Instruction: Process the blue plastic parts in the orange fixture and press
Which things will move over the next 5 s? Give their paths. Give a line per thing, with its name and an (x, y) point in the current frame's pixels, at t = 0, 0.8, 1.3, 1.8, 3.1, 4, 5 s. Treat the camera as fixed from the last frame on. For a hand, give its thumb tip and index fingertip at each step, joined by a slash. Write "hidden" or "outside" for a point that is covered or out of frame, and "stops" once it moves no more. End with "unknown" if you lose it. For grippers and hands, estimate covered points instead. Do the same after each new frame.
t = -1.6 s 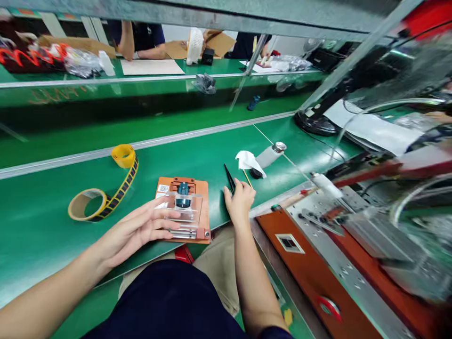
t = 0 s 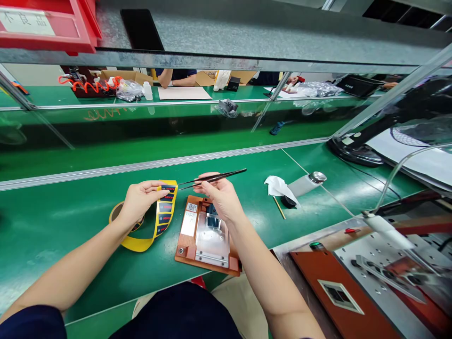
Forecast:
yellow label roll strip: (145, 221) (148, 221) (142, 216) (140, 211) stops
black tweezers: (215, 177) (208, 174) (248, 195) (249, 203) (245, 202) (245, 201) (259, 205)
clear hinged fixture lid: (213, 236) (213, 236) (213, 236) (213, 236) (213, 236) (213, 236) (216, 221)
left hand: (169, 191)/(164, 184) (175, 188)/(170, 188) (182, 187)/(170, 183) (211, 271)/(217, 248) (206, 265)/(217, 251) (209, 260)/(217, 237) (219, 228)/(216, 196)
right hand: (201, 182)/(200, 177) (195, 178)/(196, 177) (231, 202)/(231, 203) (233, 208)/(232, 209) (232, 208)/(232, 208) (232, 208)/(231, 207) (260, 216)/(257, 209)

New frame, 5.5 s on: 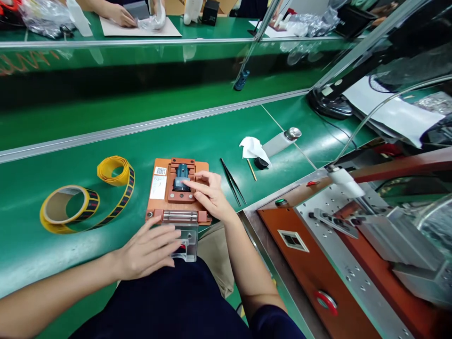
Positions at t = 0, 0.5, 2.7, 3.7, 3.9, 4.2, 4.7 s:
blue plastic housing: (182, 178) (182, 178) (182, 194) (176, 196) (171, 200) (166, 203) (166, 204)
left hand: (170, 256)/(182, 244) (170, 237)/(183, 224) (183, 181)/(185, 171) (178, 173)/(182, 176) (178, 177)/(181, 181) (178, 178)/(178, 187) (180, 181)/(180, 191)
right hand: (195, 192)/(185, 184) (191, 190)/(181, 187) (193, 187)/(184, 199) (184, 186)/(166, 194) (179, 192)/(165, 204) (168, 201)/(159, 206) (157, 217)/(163, 213)

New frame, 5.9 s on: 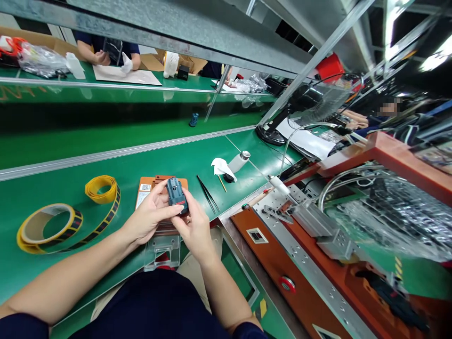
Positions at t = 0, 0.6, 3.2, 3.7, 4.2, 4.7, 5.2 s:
blue plastic housing: (177, 195) (262, 216) hidden hidden hidden hidden hidden
blue plastic housing: hidden outside (31, 148) outside outside stops
blue plastic housing: (194, 120) (194, 120) (194, 120) (194, 120) (194, 120) (187, 117) (184, 122)
left hand: (183, 205)/(178, 182) (276, 229)/(264, 217) (101, 161)/(96, 149) outside unknown
right hand: (173, 213)/(180, 188) (270, 245)/(287, 224) (203, 198)/(210, 189) (205, 191)/(206, 190) (207, 190)/(206, 188) (208, 194)/(207, 188) (208, 194)/(207, 188)

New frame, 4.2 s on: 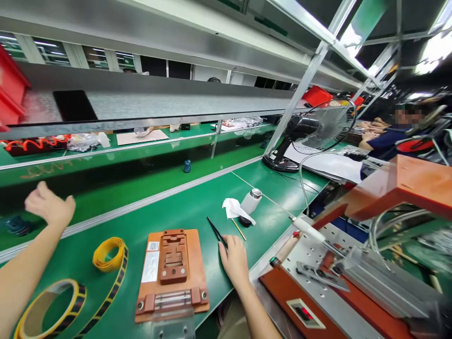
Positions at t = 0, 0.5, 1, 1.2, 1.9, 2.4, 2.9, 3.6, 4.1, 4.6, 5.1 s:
yellow label roll strip: (78, 292) (78, 292) (78, 292) (78, 292) (78, 292) (78, 292) (78, 292) (80, 299) (81, 314) (81, 319) (80, 294)
black tweezers: (217, 234) (217, 234) (217, 234) (217, 234) (217, 234) (217, 234) (217, 236) (219, 229) (165, 235) (155, 240) (198, 226)
clear hinged fixture lid: (173, 330) (173, 330) (173, 330) (173, 330) (173, 330) outside (169, 265) (173, 273) stops
blue plastic housing: (187, 167) (185, 165) (184, 171) (189, 174) (173, 244) stops
right hand: (221, 242)/(221, 239) (224, 247)/(221, 240) (223, 247)/(221, 239) (225, 245)/(222, 239) (166, 265)/(164, 226) (163, 271)/(165, 234) (221, 245)/(224, 238) (225, 242)/(225, 238) (151, 244)/(155, 237) (136, 251)/(142, 247) (185, 234)/(188, 232)

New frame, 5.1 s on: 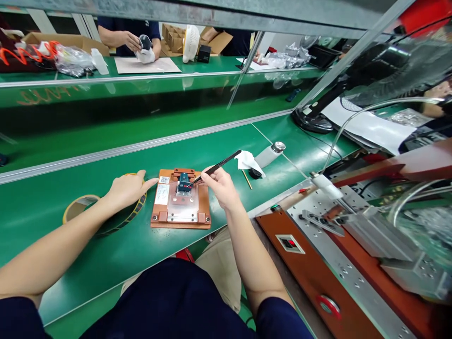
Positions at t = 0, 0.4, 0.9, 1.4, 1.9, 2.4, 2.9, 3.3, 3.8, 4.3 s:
black tweezers: (215, 168) (212, 164) (210, 163) (210, 162) (209, 163) (235, 171) (221, 181) (223, 183) (227, 190) (227, 190)
clear hinged fixture lid: (183, 202) (183, 202) (183, 202) (183, 202) (183, 202) (183, 201) (181, 200) (182, 201) (182, 246) (181, 242)
left hand: (155, 178)/(142, 176) (180, 221)/(184, 205) (182, 228)/(191, 209) (183, 225)/(189, 203) (186, 222)/(189, 194) (186, 205)/(182, 176) (184, 198)/(179, 172) (184, 202)/(176, 173) (174, 263)/(192, 261) (177, 254)/(191, 237)
right hand: (201, 173)/(203, 173) (197, 172)/(200, 172) (196, 172)/(199, 173) (195, 172)/(198, 172) (194, 172)/(197, 173) (224, 173)/(224, 170) (226, 189)/(225, 184) (224, 189)/(227, 182) (198, 196)/(189, 190) (192, 193)/(182, 190)

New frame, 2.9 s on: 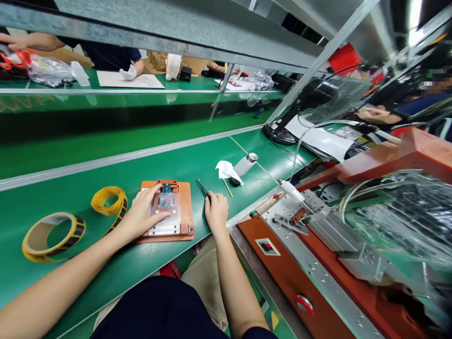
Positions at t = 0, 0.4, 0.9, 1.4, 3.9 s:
black tweezers: (204, 190) (206, 192) (210, 199) stops
clear hinged fixture lid: (164, 211) (165, 212) (165, 261) (164, 257) (153, 269)
blue plastic housing: (167, 194) (167, 194) (167, 194) (167, 194) (163, 205)
left hand: (167, 209)/(162, 183) (167, 213)/(158, 184) (156, 280)/(174, 276) (159, 270)/(173, 250) (160, 185)/(157, 199)
right hand: (209, 198)/(208, 193) (207, 197)/(210, 191) (181, 206)/(172, 200) (175, 204)/(165, 201) (152, 217)/(155, 215)

